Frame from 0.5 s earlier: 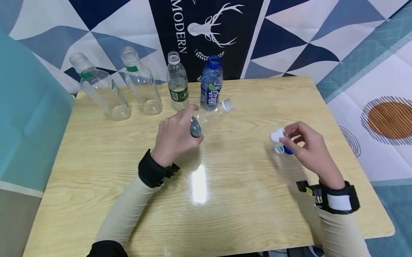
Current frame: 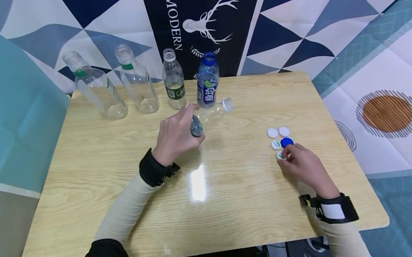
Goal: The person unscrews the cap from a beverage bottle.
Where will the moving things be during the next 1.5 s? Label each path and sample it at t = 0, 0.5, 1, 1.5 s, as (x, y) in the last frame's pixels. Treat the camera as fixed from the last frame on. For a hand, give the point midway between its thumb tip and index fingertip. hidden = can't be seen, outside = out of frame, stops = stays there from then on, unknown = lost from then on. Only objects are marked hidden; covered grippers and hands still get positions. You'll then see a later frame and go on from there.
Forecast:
right hand: (288, 160) (293, 158) (257, 127) unknown

